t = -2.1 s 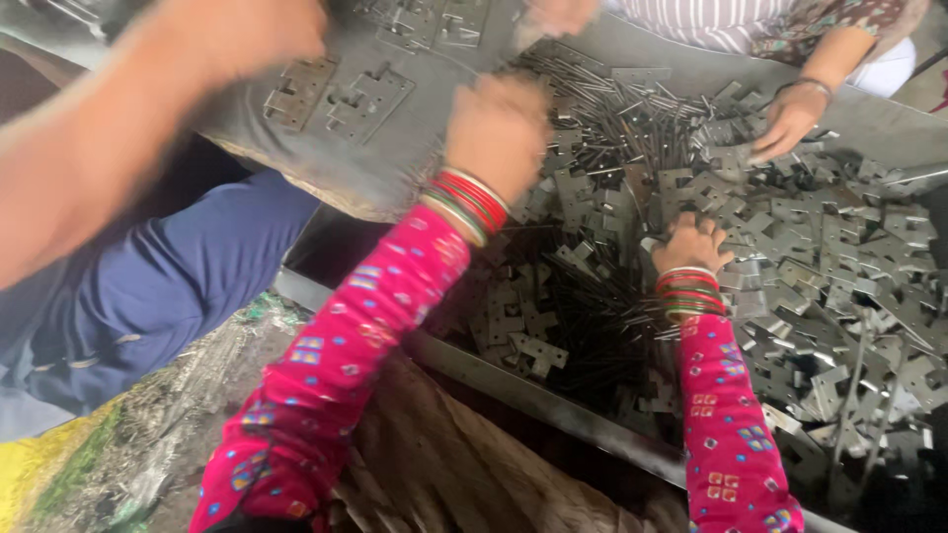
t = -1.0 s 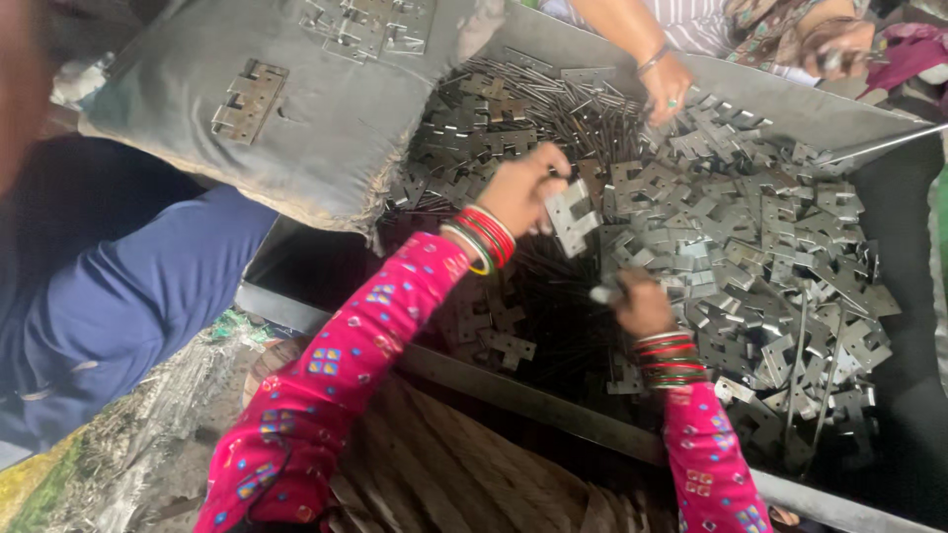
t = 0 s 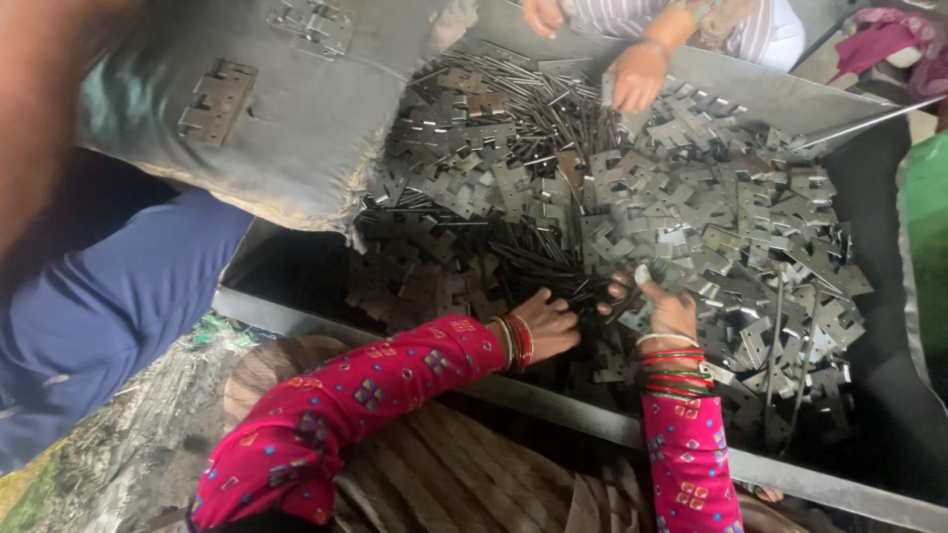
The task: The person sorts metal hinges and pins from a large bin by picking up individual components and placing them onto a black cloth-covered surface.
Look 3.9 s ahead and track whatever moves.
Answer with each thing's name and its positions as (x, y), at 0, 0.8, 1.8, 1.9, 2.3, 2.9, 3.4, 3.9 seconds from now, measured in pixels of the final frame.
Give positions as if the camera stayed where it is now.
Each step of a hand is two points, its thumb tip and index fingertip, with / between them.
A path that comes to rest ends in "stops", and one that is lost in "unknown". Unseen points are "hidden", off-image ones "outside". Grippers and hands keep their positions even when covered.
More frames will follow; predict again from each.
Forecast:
steel hinge leaf: (551, 254) (565, 239) (301, 105) (301, 105) hidden hidden hidden hidden
steel hinge leaf: (634, 301) (594, 243) (312, 109) (312, 109) hidden hidden hidden hidden
steel hinge leaf: hidden hidden (674, 224) (696, 252) (557, 312) (661, 300) (576, 296) (475, 130)
steel hinge leaf: hidden hidden hidden hidden hidden (548, 209) (571, 293) (465, 131)
left hand: (559, 344)/(563, 340) (551, 255)/(550, 244) (520, 267)/(515, 259) (507, 291)/(506, 285) (497, 296)/(497, 294) (537, 185)/(545, 215) (563, 305)/(562, 281) (462, 162)/(472, 130)
right hand: (645, 268)/(637, 271) (593, 270)/(601, 261) (658, 234)/(677, 224) (728, 240)/(723, 231) (542, 329)/(548, 302) (667, 275)/(659, 266) (598, 278)/(566, 292) (647, 282)/(654, 260)

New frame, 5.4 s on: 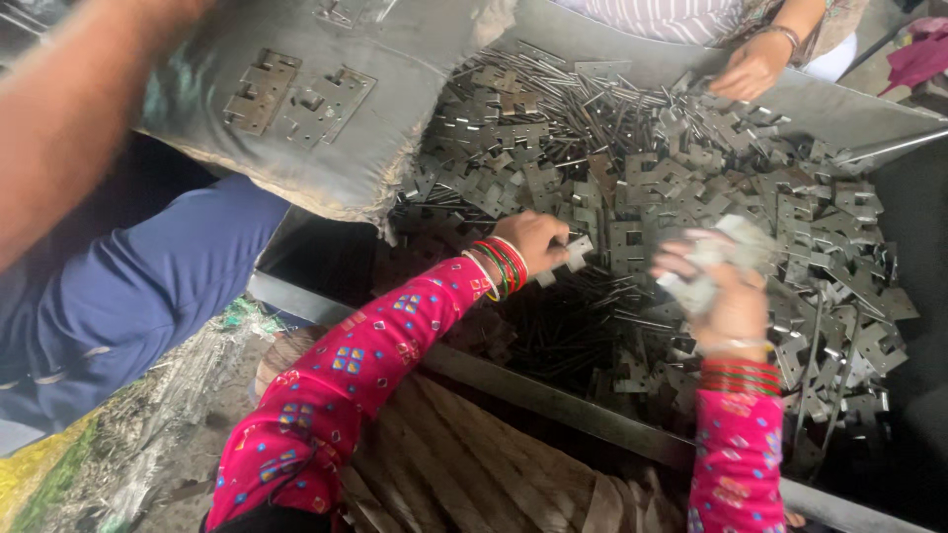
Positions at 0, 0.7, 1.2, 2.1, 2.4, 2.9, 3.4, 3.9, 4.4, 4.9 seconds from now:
steel hinge leaf: (563, 258) (579, 189) (585, 221) (321, 109) stops
steel hinge leaf: (711, 264) (719, 293) (627, 264) hidden hidden hidden hidden hidden hidden hidden
steel hinge leaf: hidden hidden hidden (674, 225) (747, 295) (614, 276) (697, 299) (595, 238) (510, 99) (350, 59)
steel hinge leaf: hidden hidden hidden hidden hidden (543, 261) (558, 204) (586, 244) (502, 100) (341, 57)
left hand: (567, 258)/(562, 244) (574, 184)/(578, 179) (568, 238)/(569, 209) (533, 194)/(527, 194) (507, 286)/(507, 276) (553, 249)/(545, 254) (562, 178)/(551, 173) (574, 246)/(576, 232) (491, 124)/(495, 110) (495, 111)/(487, 80)
right hand: (701, 265)/(694, 241) (755, 269)/(732, 269) (608, 264)/(620, 257) (675, 241)/(694, 222) (822, 280)/(780, 256) (613, 293)/(618, 280) (746, 256)/(718, 259) (657, 277)/(661, 256) (707, 265)/(716, 267) (700, 269)/(705, 251)

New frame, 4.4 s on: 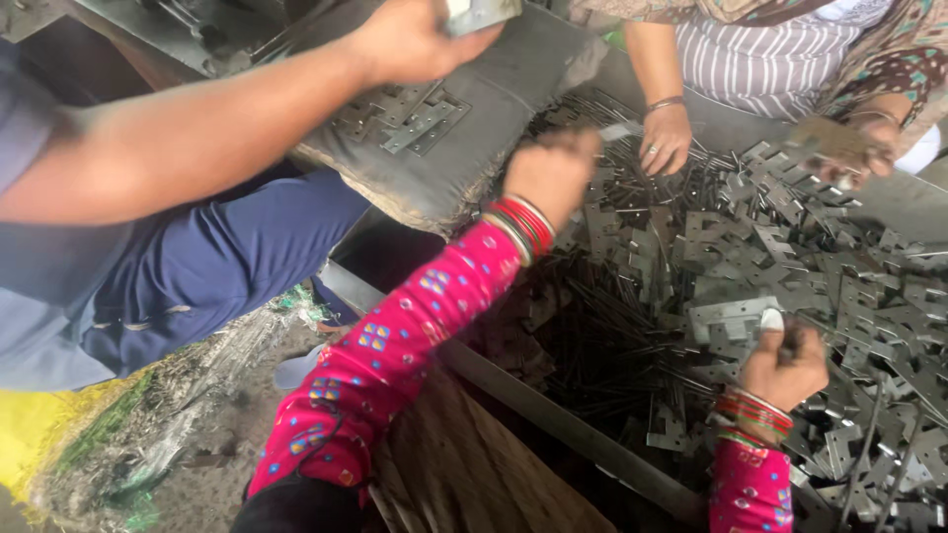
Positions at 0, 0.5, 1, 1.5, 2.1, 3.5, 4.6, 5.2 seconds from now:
steel hinge leaf: (600, 136) (457, 81) hidden hidden hidden hidden hidden hidden
steel hinge leaf: (592, 136) (450, 78) hidden hidden hidden hidden hidden hidden
steel hinge leaf: (733, 321) (748, 327) (777, 341) (717, 329) (686, 343) (456, 108) hidden hidden
steel hinge leaf: hidden hidden hidden (620, 300) (659, 294) (446, 102) hidden hidden
steel hinge leaf: hidden hidden hidden hidden hidden (835, 363) (750, 355) (656, 278)
steel hinge leaf: hidden hidden hidden hidden hidden hidden (645, 229) (651, 278)
left hand: (576, 156)/(582, 144) (582, 145)/(579, 116) (550, 301)/(549, 297) (615, 296)/(611, 288) (673, 314)/(652, 283) (585, 266)/(587, 258) (615, 236)/(638, 211) (640, 286)/(649, 270)
right hand: (769, 326)/(777, 330) (762, 328)/(769, 312) (762, 346)/(768, 326) (687, 340)/(705, 337) (717, 314)/(683, 320) outside/(861, 321) (804, 312)/(775, 319) (757, 328)/(785, 318)

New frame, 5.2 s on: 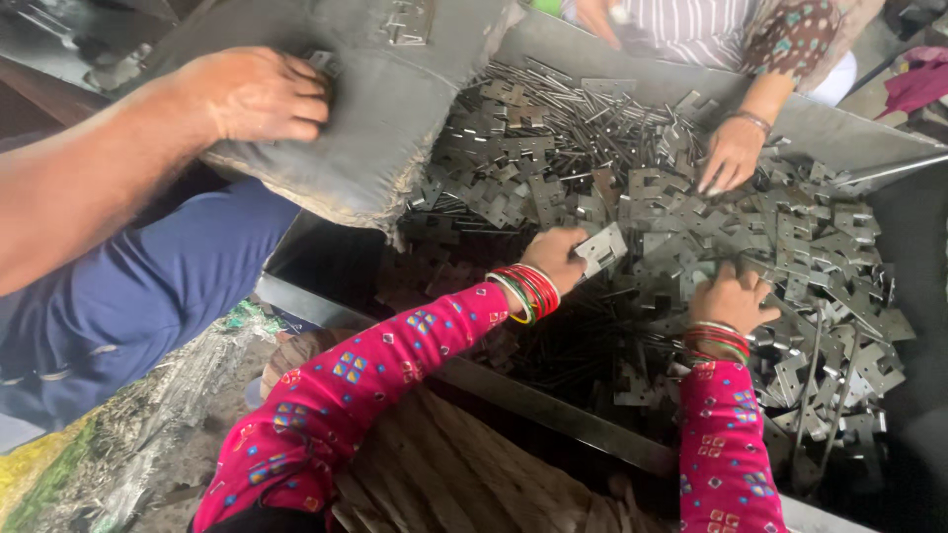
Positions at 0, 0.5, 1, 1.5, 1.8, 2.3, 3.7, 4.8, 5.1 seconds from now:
steel hinge leaf: (600, 249) (385, 82) (375, 108) (375, 108) (375, 108) (375, 108) hidden hidden hidden
steel hinge leaf: (595, 249) (377, 82) (361, 102) (361, 102) (361, 102) (361, 102) hidden hidden hidden
steel hinge leaf: hidden (725, 264) (766, 312) (630, 292) (633, 309) (683, 310) hidden hidden hidden
steel hinge leaf: hidden hidden hidden hidden (573, 262) (557, 211) (486, 53) (341, 91) (341, 91)
steel hinge leaf: hidden hidden hidden hidden hidden hidden (714, 270) (677, 273) (697, 307)
steel hinge leaf: hidden hidden hidden hidden hidden hidden hidden (576, 221) (584, 163)
left hand: (584, 259)/(591, 242) (394, 100)/(390, 86) (516, 302)/(526, 287) (521, 273)/(510, 261) (566, 256)/(563, 232) (555, 181)/(550, 182) (495, 128)/(492, 100) (579, 215)/(566, 211) (575, 188)/(558, 142)
right hand: (703, 282)/(727, 269) (706, 273)/(738, 267) (824, 288)/(796, 277) (614, 296)/(627, 281) (629, 323)/(633, 312) (685, 273)/(669, 272) (760, 264)/(745, 261) (661, 273)/(663, 266) (716, 272)/(704, 265)

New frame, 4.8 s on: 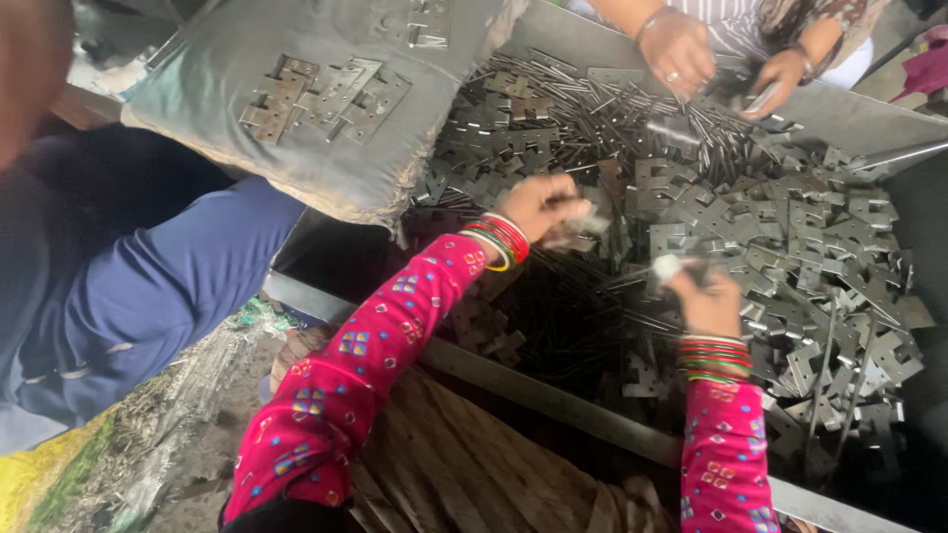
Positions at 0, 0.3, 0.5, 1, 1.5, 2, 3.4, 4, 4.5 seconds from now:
steel hinge leaf: (684, 271) (705, 306) (634, 296) (602, 150) hidden hidden hidden hidden hidden
steel hinge leaf: (581, 219) (589, 160) (598, 232) (592, 153) hidden hidden hidden hidden hidden
steel hinge leaf: hidden hidden hidden hidden hidden (783, 305) (610, 245) (338, 89) hidden
steel hinge leaf: hidden hidden hidden hidden hidden hidden hidden (720, 270) (785, 298)
left hand: (584, 213)/(571, 209) (579, 186)/(562, 139) (593, 267)/(596, 235) (565, 166)/(568, 150) (384, 55)/(375, 24) (517, 272)/(518, 270) (595, 275)/(594, 251) (359, 86)/(354, 78) (524, 340)/(528, 331)
right hand: (668, 271)/(670, 264) (725, 270)/(712, 263) (649, 273)/(633, 279) (653, 280)/(669, 265) (660, 287)/(663, 266) (815, 296)/(798, 281) (614, 283)/(634, 277) (699, 284)/(727, 283) (842, 283)/(784, 270)

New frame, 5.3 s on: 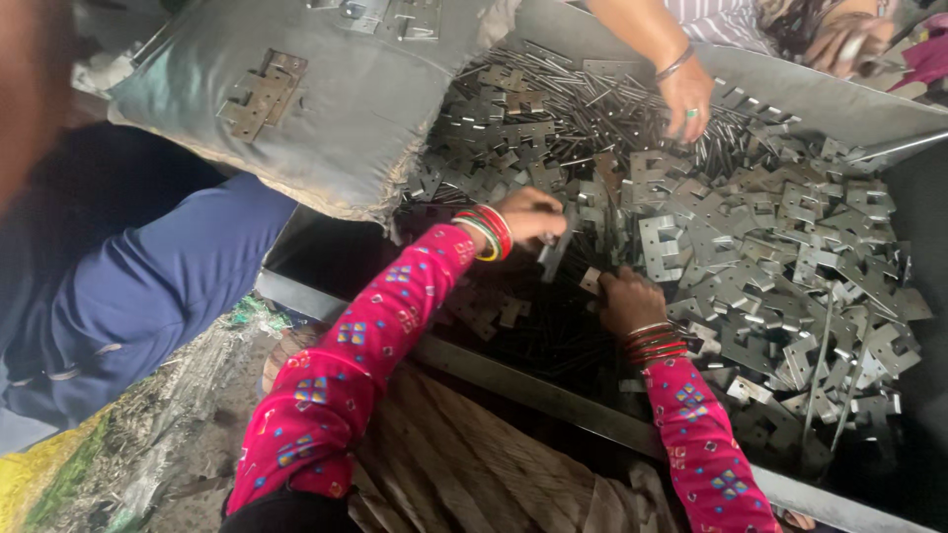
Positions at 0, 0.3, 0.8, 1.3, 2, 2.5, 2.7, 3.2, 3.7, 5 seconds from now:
steel hinge leaf: (595, 281) (593, 283) (676, 288) (526, 112) hidden hidden hidden hidden hidden hidden
steel hinge leaf: (554, 249) (568, 212) (574, 226) (518, 114) hidden hidden hidden hidden hidden hidden
steel hinge leaf: hidden hidden hidden hidden (661, 241) (666, 248) (597, 259) (694, 250) (670, 283) (357, 86)
steel hinge leaf: hidden hidden hidden hidden hidden hidden hidden hidden (574, 223) (345, 90)
left hand: (562, 226)/(564, 223) (578, 203)/(574, 210) (582, 190)/(585, 196) (502, 155)/(505, 130) (546, 284)/(550, 279) (525, 297)/(529, 290) (534, 308)/(535, 292) (550, 279)/(541, 265) (552, 219)/(570, 209) (377, 83)/(370, 64)
right hand: (606, 302)/(604, 286) (603, 307)/(601, 280) (698, 249)/(686, 251) (633, 254)/(667, 245) (666, 259)/(676, 243) (636, 257)/(644, 256) (602, 272)/(607, 267) (679, 246)/(689, 242) (688, 257)/(678, 252) (659, 288)/(662, 270)

